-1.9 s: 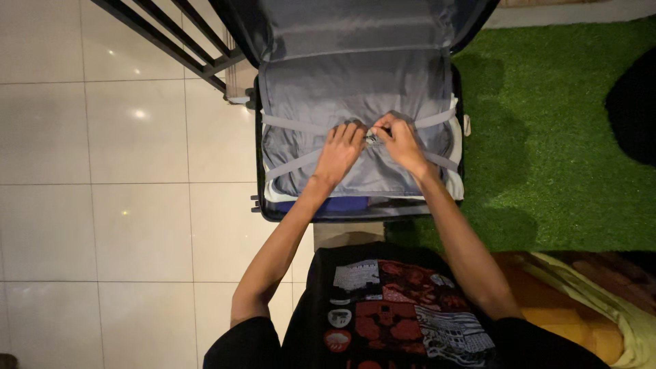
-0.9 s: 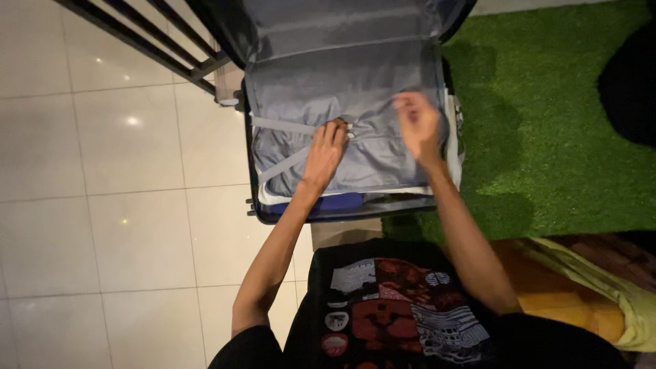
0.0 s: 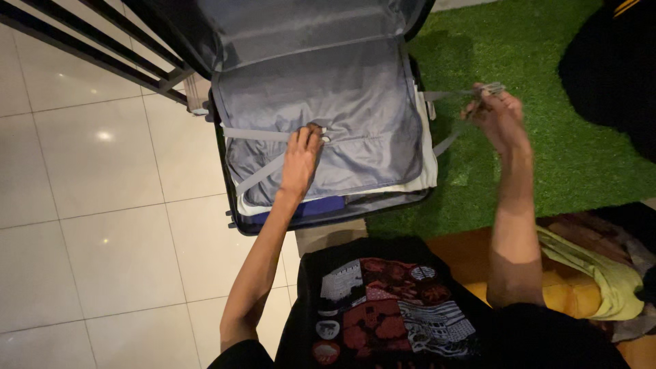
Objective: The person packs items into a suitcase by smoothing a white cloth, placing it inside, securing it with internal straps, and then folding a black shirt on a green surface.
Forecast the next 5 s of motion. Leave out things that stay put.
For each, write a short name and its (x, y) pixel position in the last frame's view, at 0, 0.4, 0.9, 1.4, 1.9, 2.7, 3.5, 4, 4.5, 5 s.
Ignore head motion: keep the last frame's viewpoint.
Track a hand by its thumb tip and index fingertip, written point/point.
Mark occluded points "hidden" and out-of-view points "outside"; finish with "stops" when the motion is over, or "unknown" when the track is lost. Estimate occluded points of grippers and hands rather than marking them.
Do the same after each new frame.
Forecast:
gray strap with buckle: (466, 106) (464, 109) (467, 114) (463, 115) (462, 115) (463, 122) (464, 121) (447, 110) (405, 109) (360, 129)
right hand: (483, 94)/(474, 91) (486, 97)/(482, 106) (473, 110)/(488, 103) (473, 116)/(486, 109) (470, 106)/(472, 108) (465, 122)/(465, 119) (490, 102)/(485, 116) (464, 90)/(463, 99) (406, 104)/(407, 88) (349, 130)/(344, 124)

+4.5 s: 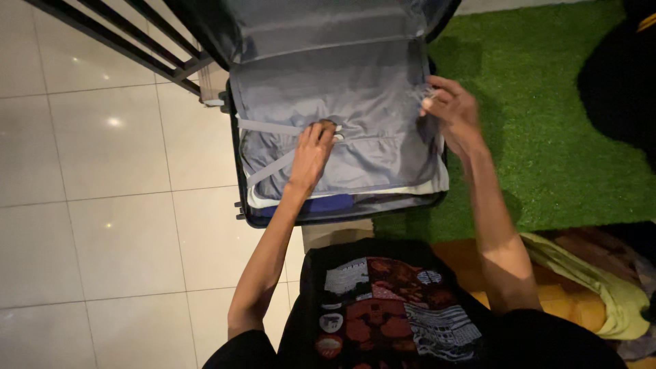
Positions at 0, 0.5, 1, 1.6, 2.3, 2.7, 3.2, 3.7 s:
gray strap with buckle: (428, 108) (387, 126) (384, 134) (390, 132) (371, 127) stops
left hand: (335, 143)/(334, 127) (344, 146)/(343, 130) (346, 148)/(345, 132) (343, 150)/(347, 129) (297, 197)/(295, 190) (285, 190)/(289, 178) stops
right hand: (425, 103)/(428, 87) (365, 126)/(361, 119) (360, 136)/(359, 124) (353, 140)/(354, 133) (398, 189)/(397, 179) (408, 170)/(401, 165) (402, 181)/(393, 169) (411, 183)/(427, 161)

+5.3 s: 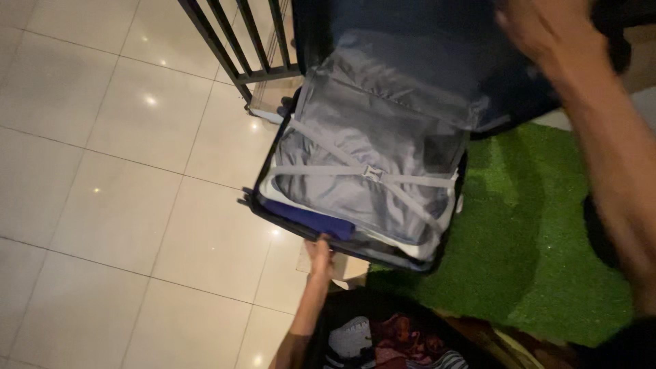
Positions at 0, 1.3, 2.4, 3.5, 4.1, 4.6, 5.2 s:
black suitcase with gray lining: (379, 138) (369, 147) (349, 117) (382, 125) (386, 119) (381, 116) (376, 131)
left hand: (326, 235)/(314, 227) (370, 21)/(364, 18) (380, 58)/(389, 18) (326, 251)/(333, 242) (328, 237)/(332, 230) (351, 244)/(347, 211) (334, 205)/(335, 191)
right hand: (492, 17)/(507, 5) (410, 276)/(415, 282) (319, 239)/(303, 256) unknown

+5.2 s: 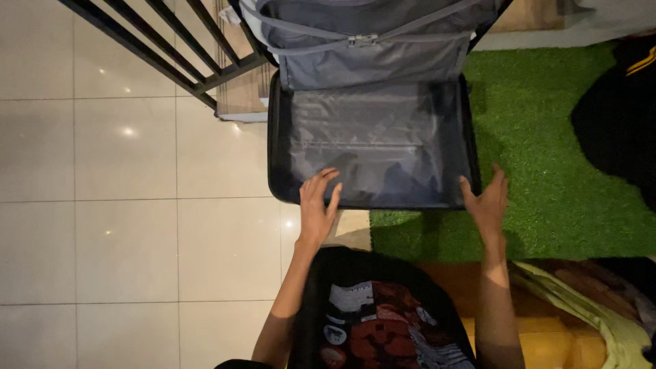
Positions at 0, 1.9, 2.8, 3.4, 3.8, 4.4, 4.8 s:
black suitcase with gray lining: (372, 97) (372, 97) (372, 97) (385, 121) (369, 101) (380, 99) (367, 103)
left hand: (340, 188)/(337, 174) (363, 218)/(361, 204) (375, 260)/(357, 230) (350, 248)/(352, 244) (340, 226)/(341, 224) (347, 222)/(350, 198) (358, 226)/(357, 197)
right hand: (461, 180)/(496, 163) (485, 35)/outside (466, 104)/(486, 82) unknown

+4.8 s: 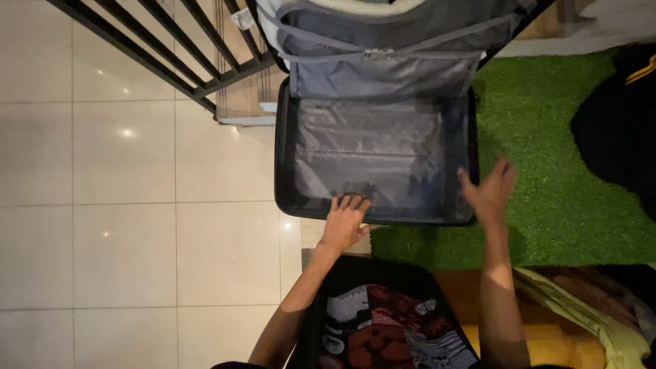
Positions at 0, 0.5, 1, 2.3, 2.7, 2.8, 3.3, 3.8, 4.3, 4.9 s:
black suitcase with gray lining: (381, 105) (382, 108) (381, 111) (261, 62) stops
left hand: (371, 229)/(369, 199) (289, 176)/(265, 164) (290, 196)/(286, 188) (299, 200)/(273, 183) (387, 255)/(391, 244) (387, 260)/(389, 248) (413, 245)/(413, 233) (429, 230)/(425, 222) (447, 219)/(448, 204) (506, 165)/(510, 155)
right hand: (458, 169)/(504, 152) (466, 194)/(484, 189) (477, 181)/(481, 180) (500, 185)/(506, 177) (518, 237)/(520, 235) (499, 239)/(502, 236) (449, 229)/(444, 227) (462, 218)/(459, 215) (467, 209)/(463, 206) (598, 132)/(639, 118)

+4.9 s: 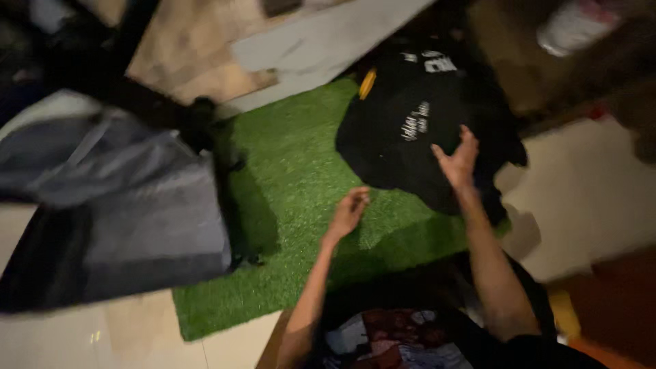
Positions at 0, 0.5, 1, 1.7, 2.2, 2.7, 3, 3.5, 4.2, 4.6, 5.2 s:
black polo shirt with white script: (415, 138) (409, 138) (345, 192) (340, 197) (330, 204) (337, 199) (337, 195) (336, 198) (309, 185) (279, 99) (337, 164)
black shirt with yellow stripes: (430, 70) (430, 70) (430, 70) (430, 70) (430, 70) (430, 70) (430, 70) (436, 110) (434, 120) stops
left hand: (366, 203)/(368, 192) (337, 197)/(334, 186) (307, 198)/(309, 193) (305, 219)/(301, 212) (278, 202)/(251, 195) (283, 184)/(274, 174) (300, 202)/(287, 192) (290, 203)/(279, 197) (238, 174)/(226, 165) (132, 133)/(111, 115) (286, 253)/(285, 238)
right hand: (435, 150)/(460, 130) (438, 136)/(451, 133) (330, 272)/(323, 263) (373, 202)/(379, 194) (388, 194)/(397, 187) (389, 172)/(396, 161) (364, 143)/(367, 133) (452, 139)/(454, 131) (360, 155)/(361, 139) (406, 70)/(415, 47) (403, 239)/(400, 221)

